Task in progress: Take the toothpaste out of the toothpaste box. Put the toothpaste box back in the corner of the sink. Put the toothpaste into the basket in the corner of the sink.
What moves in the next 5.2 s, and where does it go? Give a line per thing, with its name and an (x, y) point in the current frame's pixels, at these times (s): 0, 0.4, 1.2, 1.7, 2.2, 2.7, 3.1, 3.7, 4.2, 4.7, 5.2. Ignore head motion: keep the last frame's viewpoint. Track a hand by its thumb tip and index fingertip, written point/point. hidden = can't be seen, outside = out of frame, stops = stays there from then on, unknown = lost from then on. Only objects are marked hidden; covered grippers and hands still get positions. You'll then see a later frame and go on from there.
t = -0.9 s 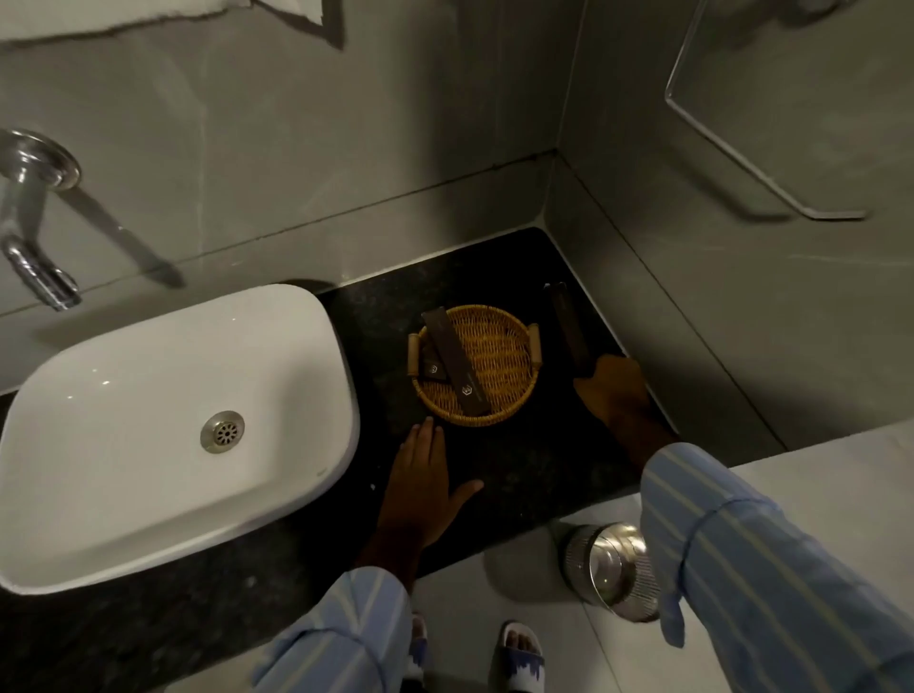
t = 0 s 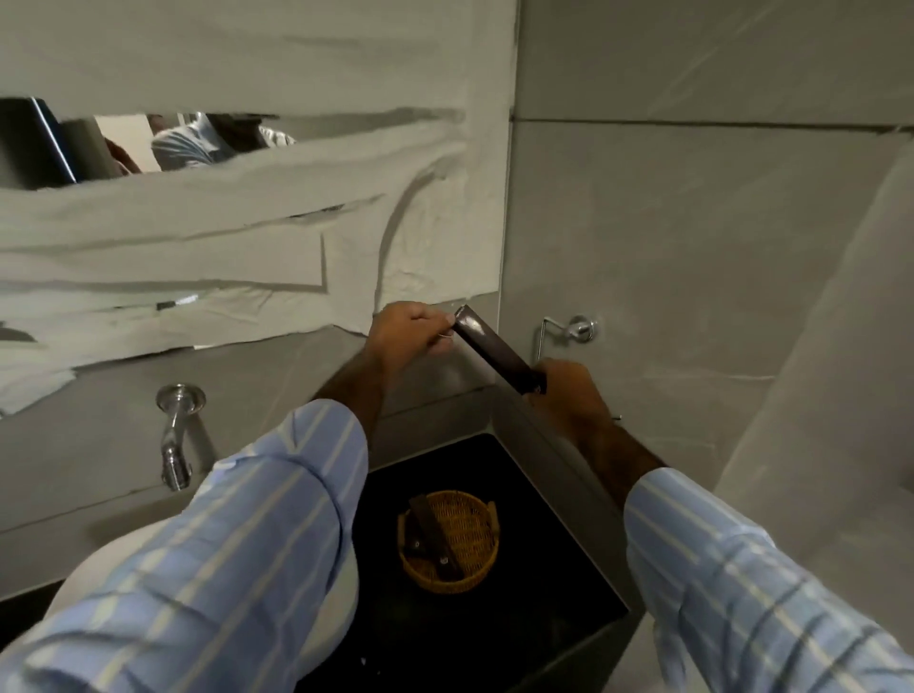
long dark brown toothpaste box: (498, 351) (490, 297) (495, 267) (511, 234) (503, 188) (500, 190) (464, 202) (488, 205) (546, 166) (532, 249) (550, 415)
small toothpaste tube with red cap: hidden hidden hidden hidden hidden (459, 269) (450, 284) (437, 305) (416, 325) (426, 360) (477, 449)
white toothbrush: hidden hidden hidden hidden hidden hidden hidden hidden (447, 297) (433, 308) (487, 403)
left hand: (448, 316)/(450, 326) (438, 266)/(438, 273) (447, 237)/(445, 236) (423, 241)/(424, 231) (426, 253)/(438, 256) (453, 278)/(456, 273) (456, 301)/(460, 295) (447, 300)/(460, 302) (432, 315)/(439, 317) (436, 333)/(437, 334) (492, 437)/(492, 433)
right hand: (531, 391)/(533, 383) (536, 336)/(536, 317) (528, 292)/(555, 271) (500, 240)/(494, 239) (494, 204)/(492, 207) (500, 203)/(494, 213) (472, 220)/(465, 220) (492, 217)/(489, 224) (546, 185)/(537, 186) (535, 251)/(529, 261) (557, 410)/(553, 418)

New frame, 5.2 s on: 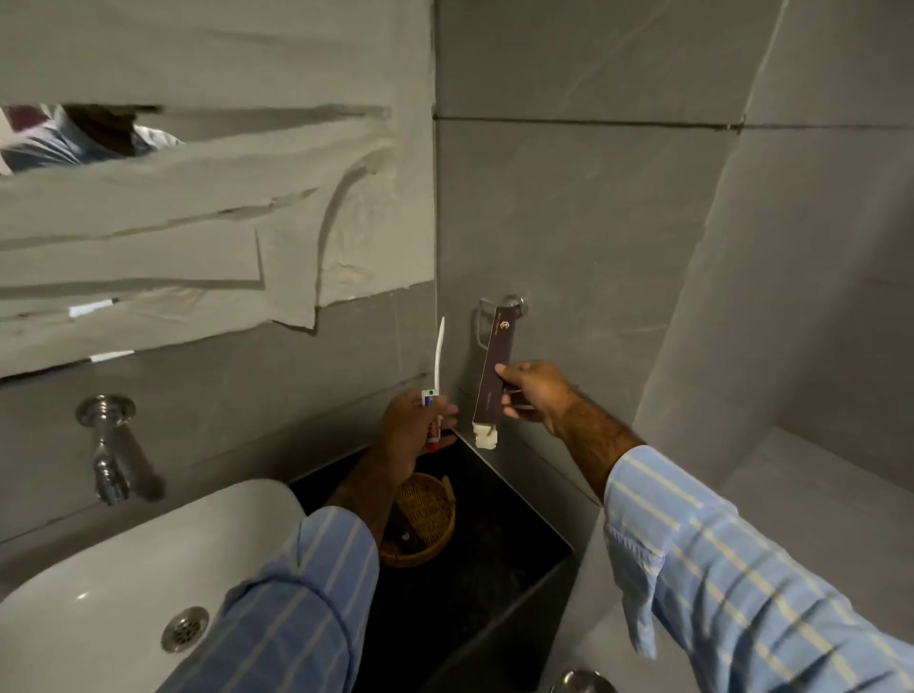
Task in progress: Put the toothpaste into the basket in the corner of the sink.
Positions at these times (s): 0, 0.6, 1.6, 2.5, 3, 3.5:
long dark brown toothpaste box: (496, 369) (553, 546) (620, 651) (603, 645) hidden hidden
small toothpaste tube with red cap: (431, 419) (484, 556) (520, 606) (427, 439) (411, 465) (408, 498)
white toothbrush: (437, 376) (492, 514) (535, 571) (509, 472) (452, 449) (427, 477)
left hand: (445, 405)/(444, 403) (498, 540)/(496, 538) (534, 592)/(531, 591) (438, 431)/(436, 450) (404, 462)/(404, 464) (412, 478)/(406, 479)
right hand: (499, 373)/(497, 381) (560, 547)/(557, 559) (613, 622)/(624, 634) (498, 473)/(497, 466) (447, 445)/(448, 439) (424, 465)/(430, 470)

